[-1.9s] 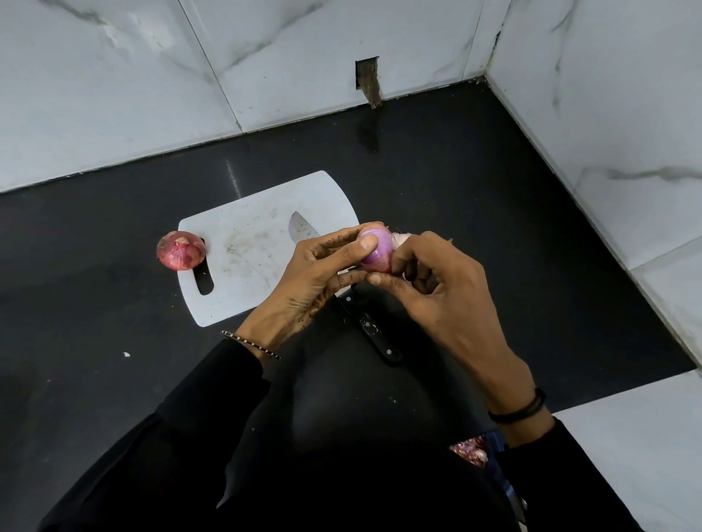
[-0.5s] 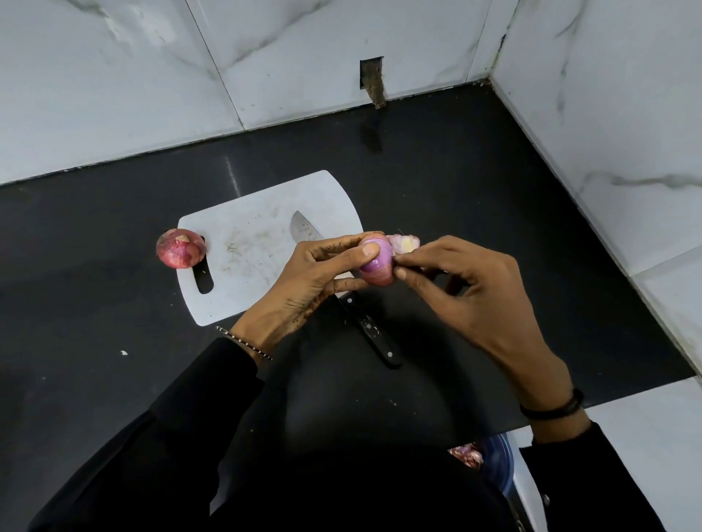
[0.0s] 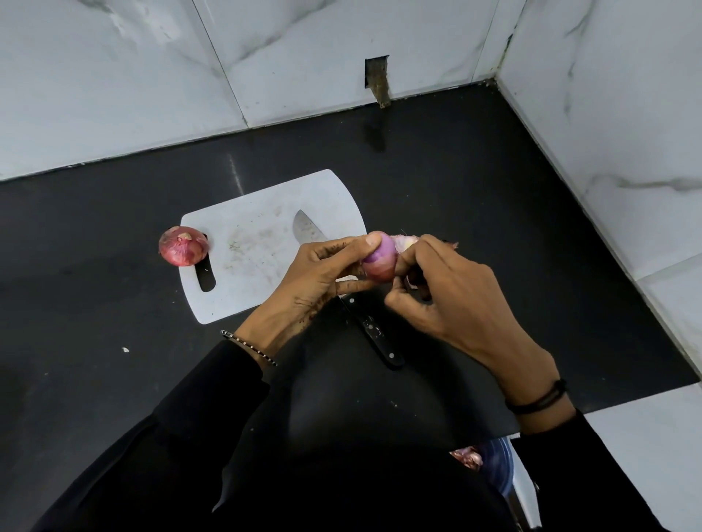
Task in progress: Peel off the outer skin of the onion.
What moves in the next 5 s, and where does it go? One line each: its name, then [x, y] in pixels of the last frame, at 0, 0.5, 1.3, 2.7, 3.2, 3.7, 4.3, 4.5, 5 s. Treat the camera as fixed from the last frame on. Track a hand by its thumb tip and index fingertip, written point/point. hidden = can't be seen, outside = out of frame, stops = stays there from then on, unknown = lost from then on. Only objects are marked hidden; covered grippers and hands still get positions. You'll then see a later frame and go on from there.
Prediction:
small purple onion: [380, 258] [383, 255] [393, 252] [390, 241] [388, 242] stops
left hand: [373, 243]/[385, 245] [370, 238]/[396, 232] [387, 235]/[397, 236] [385, 226]/[396, 230] [381, 228]/[389, 224] [386, 228]/[386, 225] [384, 222]/[387, 238] [383, 227]/[378, 237] [390, 234]/[371, 237]
right hand: [390, 288]/[400, 276] [397, 276]/[404, 246] [391, 282]/[407, 250] [390, 271]/[402, 259] [407, 260]/[411, 233] [397, 267]/[403, 257] [415, 280]/[421, 269] [417, 267]/[421, 246] [410, 262]/[408, 255]

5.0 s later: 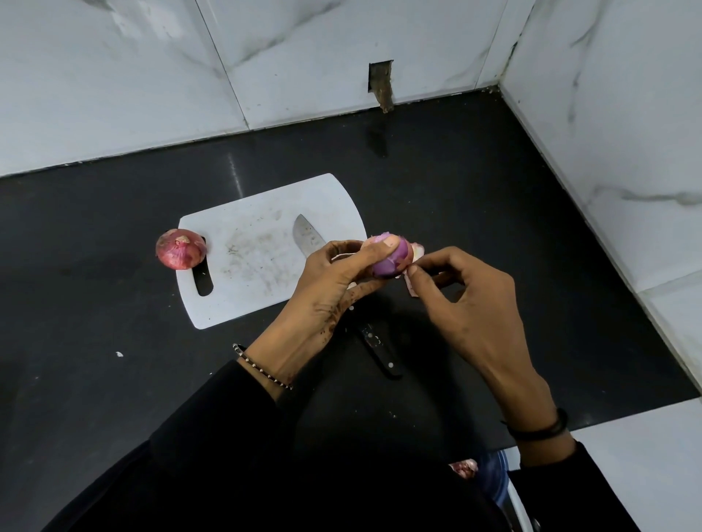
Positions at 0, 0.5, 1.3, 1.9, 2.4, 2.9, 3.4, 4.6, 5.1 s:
small purple onion: [388, 256] [378, 254] [367, 264] [393, 253] [387, 249] [392, 251] [411, 253] [430, 230] [423, 236]
left hand: [394, 244]/[373, 245] [374, 234]/[369, 245] [368, 237]/[366, 251] [392, 234]/[405, 241] [384, 228]/[410, 236] [387, 226]/[406, 238] [415, 226]/[433, 246] [429, 203]/[443, 227] [419, 206]/[435, 228]
right hand: [413, 273]/[412, 266] [427, 272]/[426, 274] [448, 280]/[440, 261] [402, 272]/[418, 238] [390, 280]/[406, 266] [393, 278]/[410, 250] [410, 284]/[430, 253] [432, 259]/[444, 248] [407, 271]/[446, 229]

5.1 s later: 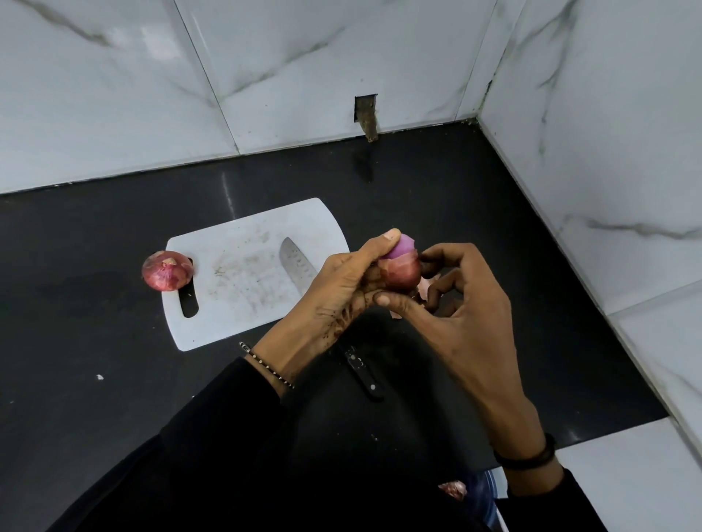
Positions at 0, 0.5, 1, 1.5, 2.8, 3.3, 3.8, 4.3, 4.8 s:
small purple onion: [399, 263] [397, 266] [399, 285] [392, 291] [384, 289] [368, 286] [369, 292] [377, 297] [371, 307]
left hand: [395, 235]/[411, 255] [392, 241]/[406, 259] [413, 247]/[398, 276] [410, 255]/[392, 291] [391, 253]/[387, 296] [373, 254]/[372, 292] [366, 267]/[391, 289] [366, 277]/[398, 281] [364, 298]/[391, 279]
right hand: [383, 297]/[420, 257] [390, 289]/[413, 272] [387, 313]/[407, 270] [381, 320]/[409, 293] [387, 331]/[403, 307] [399, 330]/[411, 317] [408, 310]/[414, 295] [379, 334]/[401, 295] [378, 341]/[390, 302]

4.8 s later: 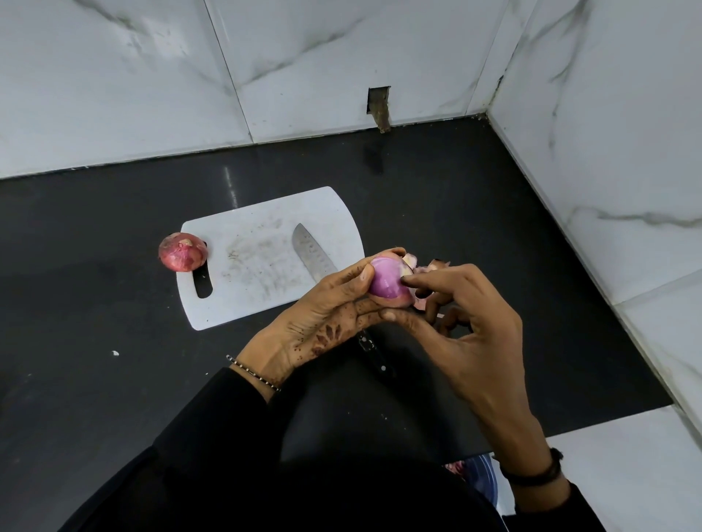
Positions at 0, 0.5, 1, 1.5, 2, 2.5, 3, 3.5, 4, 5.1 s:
small purple onion: [389, 281] [388, 280] [389, 288] [392, 281] [381, 271] [373, 276] [383, 276] [388, 275] stops
left hand: [385, 269]/[408, 257] [387, 266]/[404, 255] [383, 276]/[396, 275] [390, 263]/[400, 278] [380, 245]/[387, 265] [373, 248]/[378, 274] [378, 255]/[389, 276] [375, 266]/[386, 260] [383, 268]/[388, 251] [392, 272]/[388, 260]
right hand: [396, 312]/[408, 276] [406, 298]/[407, 269] [406, 301]/[409, 288] [405, 305]/[414, 291] [392, 317]/[397, 305] [443, 294]/[449, 294] [434, 288]/[430, 280] [433, 285]/[424, 278] [417, 290]/[413, 274] [412, 291]/[401, 290]

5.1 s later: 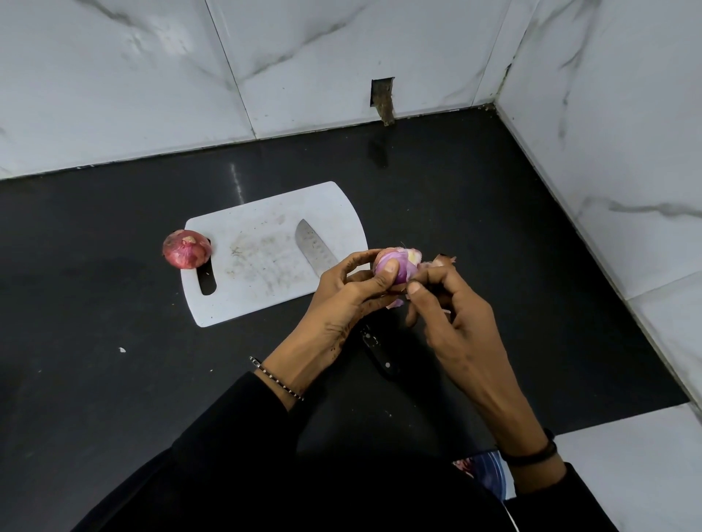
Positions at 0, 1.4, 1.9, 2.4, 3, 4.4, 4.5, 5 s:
left hand: [396, 268]/[392, 256] [397, 286]/[389, 256] [394, 281]/[399, 266] [389, 274]/[396, 270] [375, 258]/[387, 265] [383, 272]/[390, 257] [378, 273]/[390, 255] [384, 275]/[394, 267]
right hand: [416, 287]/[404, 286] [408, 286]/[410, 270] [417, 291]/[418, 274] [421, 289]/[425, 273] [421, 288]/[431, 272] [388, 298]/[401, 257] [387, 310]/[398, 260] [393, 301]/[401, 270]

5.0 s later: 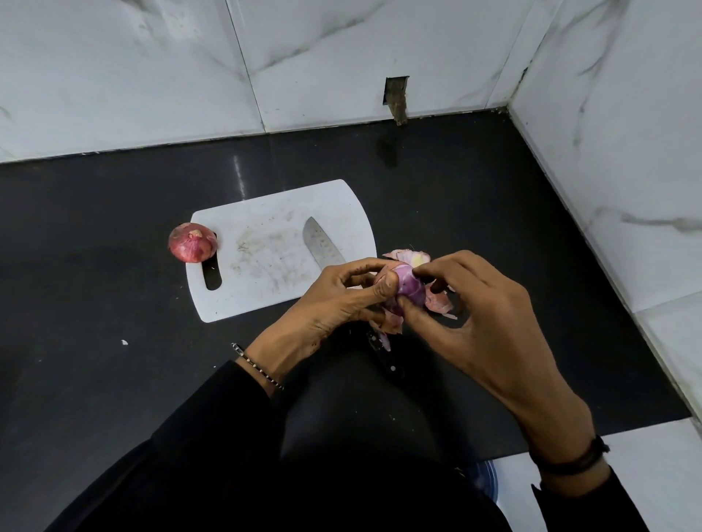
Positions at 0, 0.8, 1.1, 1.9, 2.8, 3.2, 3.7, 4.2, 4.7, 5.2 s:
small purple onion: [403, 286] [395, 310] [387, 308] [383, 294] [380, 263] [377, 267] [364, 259] [371, 268] [394, 277] [394, 283]
left hand: [397, 280]/[404, 271] [405, 283]/[412, 291] [401, 285]/[408, 296] [375, 271]/[395, 278] [367, 241]/[382, 256] [369, 245]/[383, 265] [353, 238]/[374, 255] [365, 246]/[374, 262] [400, 277]/[416, 290] [384, 264]/[401, 277]
right hand: [406, 307]/[414, 275] [383, 345]/[404, 298] [381, 344]/[411, 314] [414, 299]/[411, 276] [393, 296]/[390, 299] [387, 297]/[385, 300] [397, 305]/[394, 310] [417, 291]/[426, 283] [434, 214]/[403, 226] [453, 221]/[417, 238]

